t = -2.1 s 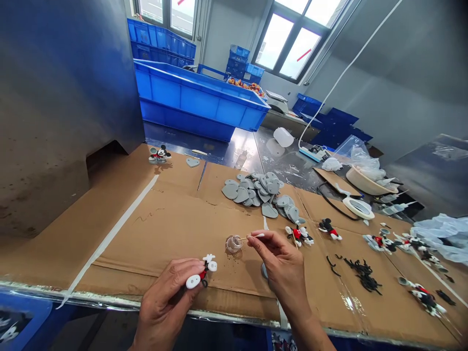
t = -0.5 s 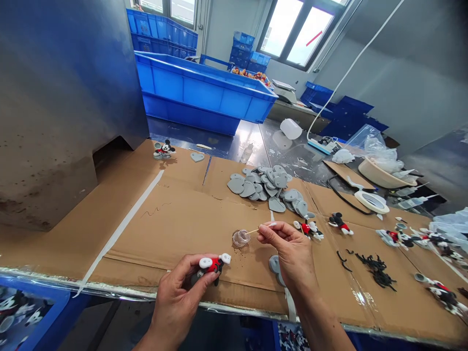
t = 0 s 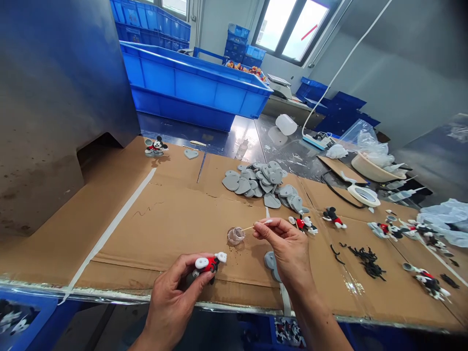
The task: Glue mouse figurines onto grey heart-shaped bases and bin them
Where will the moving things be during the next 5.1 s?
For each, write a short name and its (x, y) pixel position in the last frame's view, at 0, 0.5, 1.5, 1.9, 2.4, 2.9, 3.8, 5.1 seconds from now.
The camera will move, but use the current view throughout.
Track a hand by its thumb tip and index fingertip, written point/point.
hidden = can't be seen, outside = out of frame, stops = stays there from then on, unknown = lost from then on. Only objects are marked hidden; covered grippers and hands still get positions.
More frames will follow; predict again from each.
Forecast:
wooden cotton swab: (256, 225) (255, 226) (244, 248) (241, 247) (239, 252) (257, 232) stops
right hand: (255, 222)/(261, 223) (253, 224)/(257, 225) (241, 246)/(250, 247) (238, 246)/(246, 248) (236, 250)/(238, 255) (256, 233)/(261, 234) stops

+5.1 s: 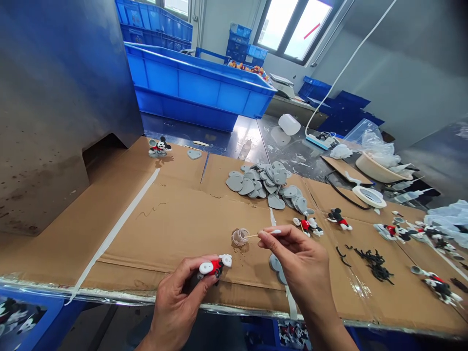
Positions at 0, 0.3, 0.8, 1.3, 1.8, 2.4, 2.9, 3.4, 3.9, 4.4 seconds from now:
wooden cotton swab: (262, 234) (260, 228) (258, 229) (232, 256) (225, 258) (242, 257) (258, 229) (256, 229) (243, 255) (228, 262)
right hand: (260, 234)/(266, 235) (257, 226)/(262, 228) (257, 226)/(262, 229) (229, 254)/(238, 258) (222, 258)/(231, 262) (245, 251)/(249, 258) (255, 226)/(260, 229) (254, 225)/(259, 227) (240, 251)/(249, 253) (224, 261)/(233, 264)

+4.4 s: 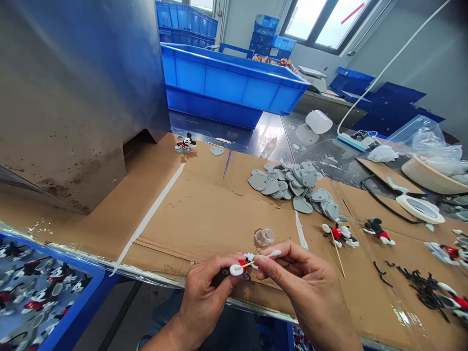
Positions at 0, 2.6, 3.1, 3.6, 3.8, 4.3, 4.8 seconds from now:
mouse figurine with red shorts: (241, 267) hidden outside outside (379, 349) (395, 321) (416, 332)
wooden cotton swab: (260, 260) (296, 234) stops
right hand: (255, 258)/(264, 263) (364, 311)/(324, 300) unknown

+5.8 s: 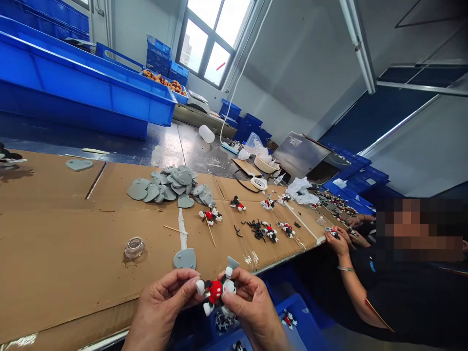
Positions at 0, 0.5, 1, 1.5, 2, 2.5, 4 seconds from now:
mouse figurine with red shorts: (217, 292) (207, 260) (205, 255) (205, 254) (211, 257) (203, 258) (204, 257)
left hand: (202, 277)/(202, 276) (178, 293)/(181, 271) (185, 295)/(182, 271) (179, 290)/(182, 271) (180, 291)/(183, 273) (182, 294)/(183, 272) (182, 294)/(183, 272)
right hand: (225, 292)/(222, 278) (202, 264)/(212, 255) (201, 255)/(210, 249) (202, 254)/(213, 250) (204, 260)/(216, 252) (193, 262)/(211, 251) (191, 266)/(210, 253)

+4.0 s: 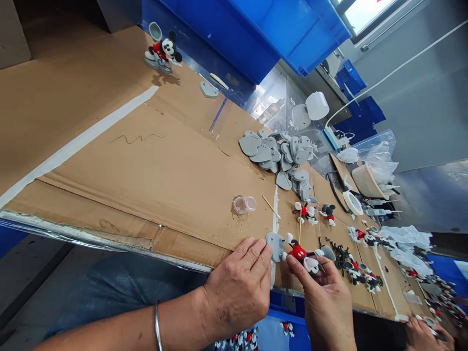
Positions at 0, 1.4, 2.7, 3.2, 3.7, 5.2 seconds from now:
mouse figurine with red shorts: (301, 256) (297, 256) (296, 255) (290, 247) (289, 243) (288, 243)
left hand: (272, 277)/(276, 256) (272, 277)/(275, 254) (258, 250)/(281, 237) (253, 240)/(279, 238) (265, 240)/(279, 241) (263, 245)/(269, 242)
right hand: (286, 256)/(304, 254) (284, 256)/(302, 253) (295, 253)/(294, 254) (290, 256)/(290, 245) (286, 249)/(304, 233) (281, 248)/(296, 236)

